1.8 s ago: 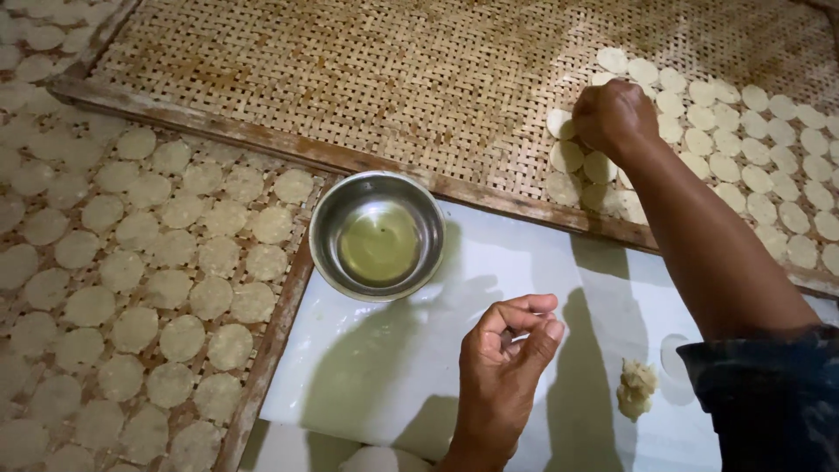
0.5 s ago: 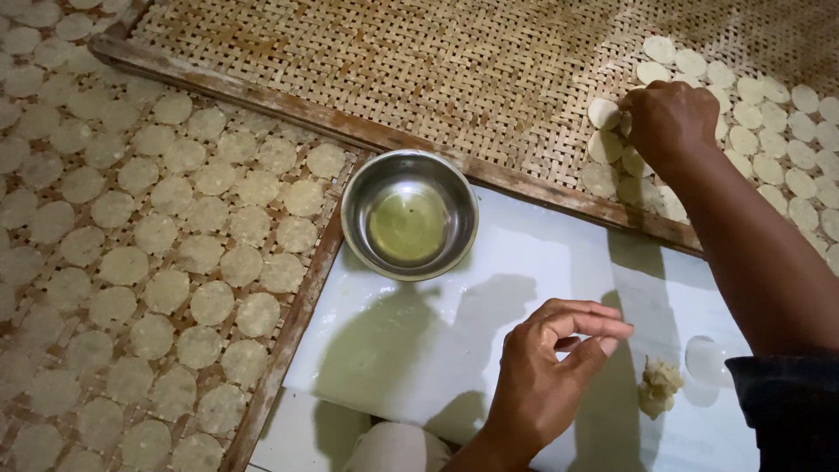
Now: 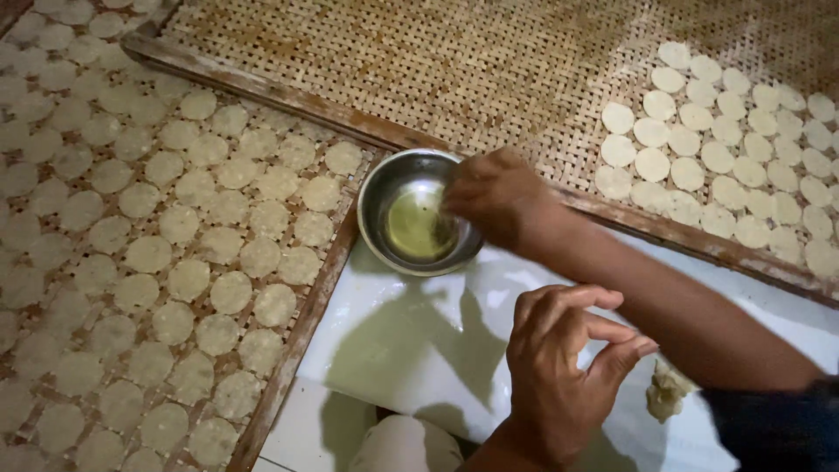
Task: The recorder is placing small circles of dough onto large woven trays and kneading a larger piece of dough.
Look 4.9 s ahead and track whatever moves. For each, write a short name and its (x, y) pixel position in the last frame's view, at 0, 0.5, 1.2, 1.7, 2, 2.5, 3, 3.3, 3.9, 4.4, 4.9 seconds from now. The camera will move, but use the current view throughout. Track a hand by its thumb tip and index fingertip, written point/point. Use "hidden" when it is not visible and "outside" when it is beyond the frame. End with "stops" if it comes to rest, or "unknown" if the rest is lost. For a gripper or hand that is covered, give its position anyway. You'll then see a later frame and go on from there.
small lump of dough scraps: (670, 385) (670, 385) (680, 404) (682, 397) (668, 407) (648, 422) (669, 445) (697, 445) stops
left hand: (650, 343)/(624, 332) (610, 326)/(590, 324) (619, 365)/(633, 348) (657, 380)/(642, 351) (662, 397)/(656, 372) (613, 408)/(649, 375) (623, 426)/(638, 403) (633, 425)/(649, 397) (649, 433)/(657, 403) (665, 442)/(673, 410) (666, 445)/(673, 414)
right hand: (471, 216)/(453, 212) (469, 210)/(473, 200) (662, 407)/(658, 385) (693, 445)/(711, 388) (792, 444)/(798, 417) outside outside outside outside outside outside

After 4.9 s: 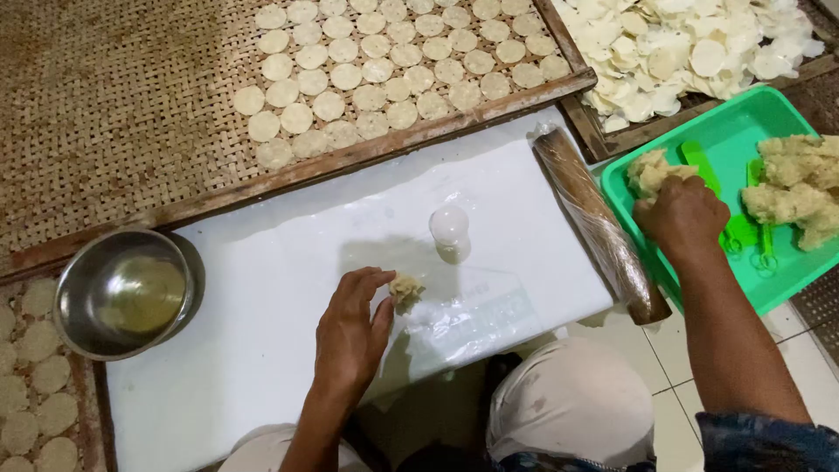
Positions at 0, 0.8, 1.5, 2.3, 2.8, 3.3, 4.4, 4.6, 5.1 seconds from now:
large piece of dough: (657, 176) (711, 176) (725, 147) (711, 156) (648, 167) (631, 182) (647, 163) (673, 161) (734, 163)
left hand: (391, 300)/(388, 274) (373, 290)/(374, 268) (712, 239)/(640, 112) (659, 125)/(633, 125) (674, 140)/(654, 134) (642, 163)/(626, 140) (623, 214)/(620, 155) (618, 229)/(616, 168) (629, 197)/(641, 149)
right hand: (636, 208)/(669, 195) (738, 179)/(732, 169) (766, 161)/(744, 142) (751, 144)/(738, 129) (630, 193)/(624, 170) (645, 176)/(642, 172) (659, 174)/(669, 152) (693, 153)/(696, 136) (752, 119)/(738, 109)

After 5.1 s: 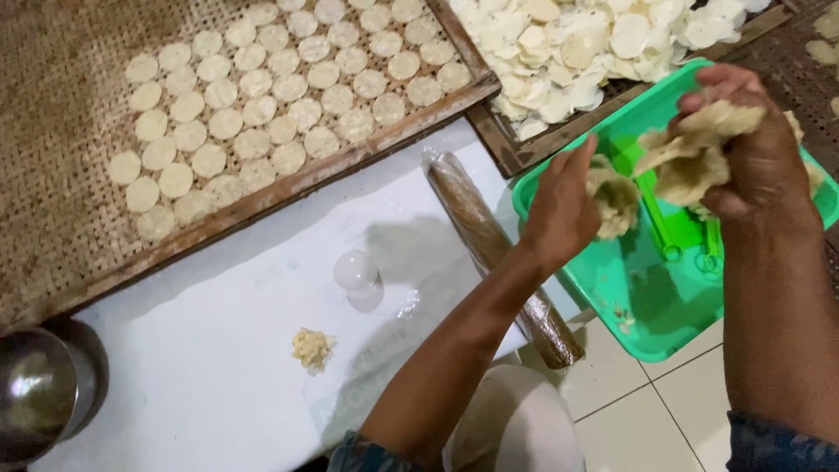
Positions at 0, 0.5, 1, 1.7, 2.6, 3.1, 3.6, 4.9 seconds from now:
large piece of dough: (699, 148) (356, 280) (303, 303) (325, 312) (343, 302) (339, 303) (343, 297) (334, 310)
small translucent plastic cup cutter: (355, 271) (355, 271) (355, 271) (355, 271) (355, 271) (355, 271) (380, 249) (394, 191)
left hand: (590, 194)/(596, 140) (353, 262)/(373, 207) (305, 308)/(303, 291) (325, 328)/(275, 296) (344, 312)/(312, 278) (343, 303)/(310, 269) (347, 306)/(328, 281) (329, 282)/(295, 243)
right hand: (714, 96)/(699, 83) (347, 272)/(327, 238) (333, 299)/(336, 284) (348, 308)/(354, 301) (349, 306)/(332, 288) (337, 315)/(347, 304) (373, 270)/(359, 260) (431, 225)/(420, 184)

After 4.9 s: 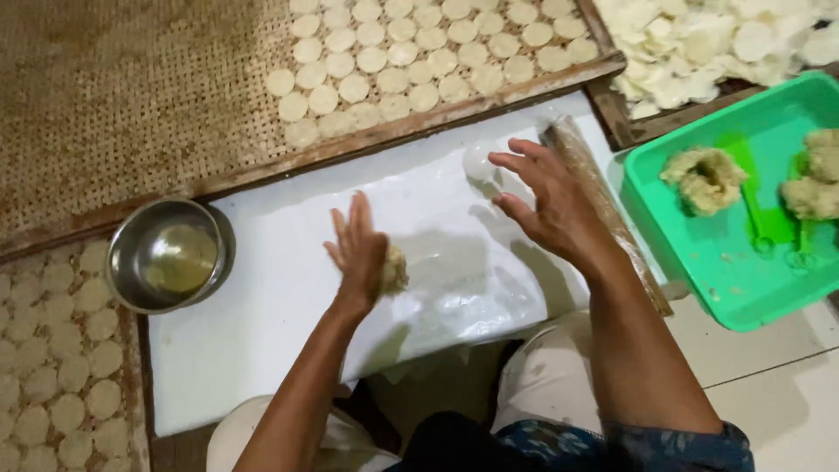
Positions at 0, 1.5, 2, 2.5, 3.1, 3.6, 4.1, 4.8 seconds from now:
large piece of dough: (391, 269) (363, 279) (363, 279) (363, 279) (363, 279) (363, 279) (363, 279) (354, 279)
ragged chunk of dough: (704, 180) hidden hidden (814, 104) (736, 143) (771, 128) hidden hidden
left hand: (392, 240)/(365, 199) (315, 284)/(309, 257) (318, 282)/(311, 254) (334, 283)/(330, 250) (319, 291)/(327, 254) (316, 291)/(323, 254) (319, 276)/(325, 242) (371, 277)/(350, 224)

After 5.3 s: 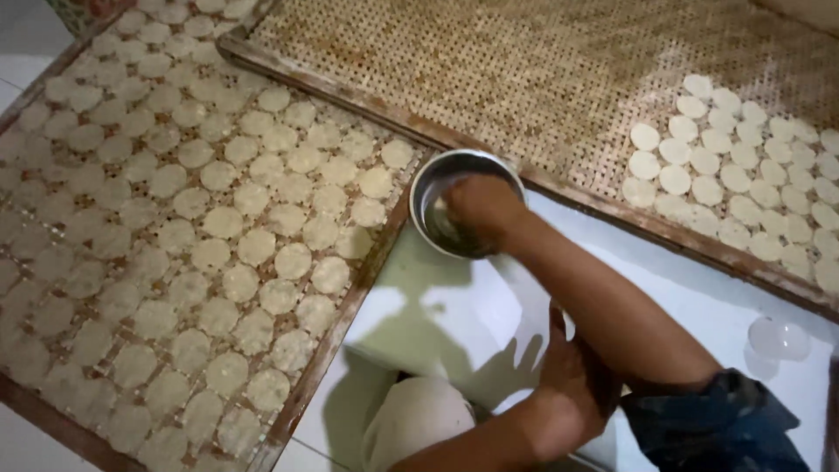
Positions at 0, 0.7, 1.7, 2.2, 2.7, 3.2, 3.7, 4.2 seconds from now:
left hand: (617, 381)/(634, 326) (582, 353)/(599, 319) (622, 394)/(631, 341) (631, 390)/(629, 349) (622, 392)/(619, 316) (628, 372)/(609, 356) (596, 371)/(596, 365) (662, 428)/(665, 411)
right hand: (459, 209)/(455, 207) (642, 397)/(633, 359) (644, 378)/(642, 343) (659, 374)/(673, 365) (672, 409)/(679, 383) (655, 384)/(661, 375) outside outside

